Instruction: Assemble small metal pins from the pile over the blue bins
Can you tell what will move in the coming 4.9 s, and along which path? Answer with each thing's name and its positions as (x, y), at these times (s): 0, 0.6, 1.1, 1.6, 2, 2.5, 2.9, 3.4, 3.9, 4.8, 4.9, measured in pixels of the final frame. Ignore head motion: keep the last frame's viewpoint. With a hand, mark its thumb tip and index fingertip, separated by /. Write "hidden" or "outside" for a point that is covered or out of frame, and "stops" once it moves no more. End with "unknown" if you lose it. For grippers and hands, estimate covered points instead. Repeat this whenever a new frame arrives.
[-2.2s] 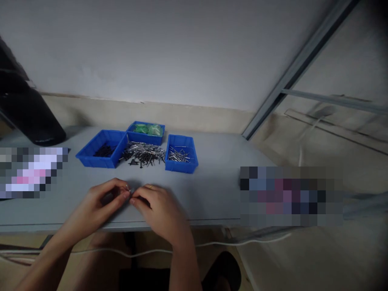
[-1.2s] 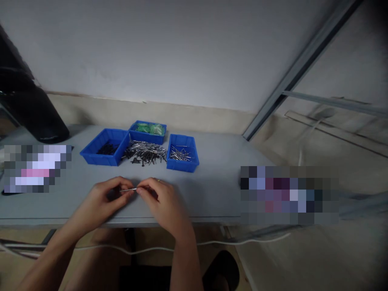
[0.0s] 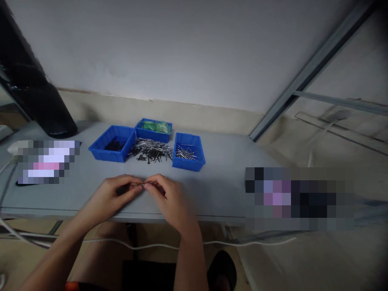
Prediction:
small silver metal pin: (139, 185) (135, 184) (135, 183) (142, 186) (141, 189) (142, 187) (136, 175) hidden hidden hidden hidden
left hand: (140, 188)/(142, 188) (137, 186)/(141, 186) (135, 187)/(136, 188) (142, 190)/(144, 192) (139, 188)/(140, 190) (141, 188)/(142, 190) (133, 175)/(135, 177) (164, 150)/(160, 149) (150, 154)/(151, 157) (142, 182)/(144, 187) (142, 182)/(144, 187)
right hand: (145, 185)/(142, 186) (145, 188)/(142, 193) (145, 187)/(142, 182) (145, 188)/(142, 186) (143, 192)/(140, 195) (148, 186)/(143, 186) (154, 180)/(152, 176) (157, 179)/(154, 178) (156, 180)/(153, 179) (149, 187)/(146, 186) (150, 186)/(146, 186)

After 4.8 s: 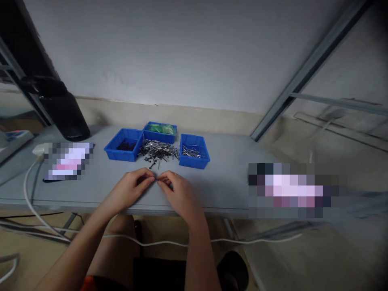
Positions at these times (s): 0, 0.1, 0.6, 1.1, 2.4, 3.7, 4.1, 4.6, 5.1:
small black metal pin: (156, 179) (157, 178) (156, 177) (149, 172) (150, 172) (150, 171) (153, 172) (154, 171) (151, 174)
left hand: (154, 177)/(156, 182) (155, 177)/(156, 182) (153, 176)/(154, 179) (147, 171)/(146, 174) (149, 171)/(148, 173) (152, 176)/(149, 178) (153, 175)/(150, 177) (151, 174)/(151, 173) (151, 173)/(149, 172)
right hand: (160, 182)/(157, 181) (161, 181)/(158, 181) (162, 179)/(159, 179) (150, 188)/(153, 176) (155, 176)/(150, 175) (158, 181)/(148, 179) (157, 174)/(153, 169) (159, 173)/(155, 174) (155, 178)/(152, 179)

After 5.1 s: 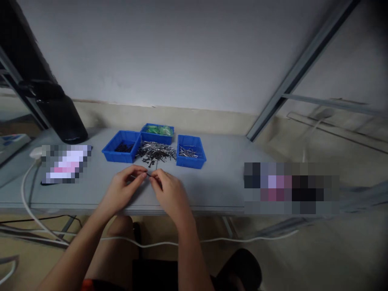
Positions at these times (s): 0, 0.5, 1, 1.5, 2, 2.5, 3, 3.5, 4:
left hand: (148, 174)/(147, 173) (147, 172)/(147, 171) (147, 174)/(147, 171) (146, 176)/(144, 177) (149, 181)/(149, 180) (149, 182)/(149, 181) (148, 179)/(147, 181) (148, 179)/(154, 180) (146, 173)/(151, 174)
right hand: (152, 179)/(149, 180) (155, 177)/(150, 178) (155, 176)/(151, 177) (153, 176)/(151, 175) (150, 177)/(149, 177) (150, 179)/(147, 178) (152, 178)/(148, 177) (153, 175)/(149, 169) (154, 177)/(150, 175)

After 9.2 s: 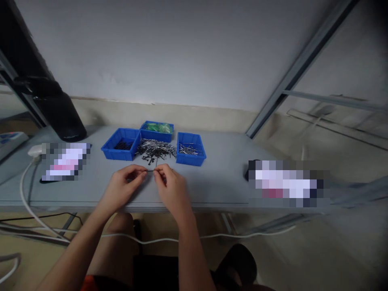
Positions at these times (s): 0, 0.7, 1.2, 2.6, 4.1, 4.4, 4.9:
left hand: (148, 174)/(148, 173) (147, 173)/(148, 173) (148, 173)/(147, 173) (139, 169)/(139, 167) (173, 186)/(153, 223) (143, 172)/(144, 172) (144, 173)/(147, 170)
right hand: (157, 172)/(153, 173) (157, 172)/(153, 173) (157, 172)/(153, 173) (156, 174)/(152, 172) (158, 174)/(152, 172) (151, 179)/(147, 175) (150, 180)/(147, 175)

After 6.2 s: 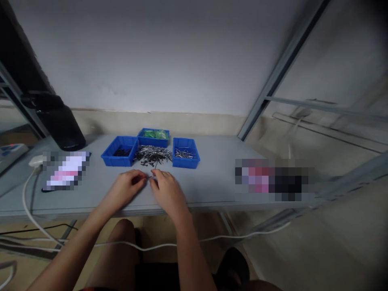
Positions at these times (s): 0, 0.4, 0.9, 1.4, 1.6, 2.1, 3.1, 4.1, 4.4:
right hand: (152, 179)/(149, 173) (152, 181)/(150, 183) (154, 180)/(150, 183) (155, 178)/(152, 181) (154, 180)/(151, 181) (156, 178)/(152, 181) (152, 182)/(148, 184) (152, 180)/(148, 184) (153, 180)/(148, 175)

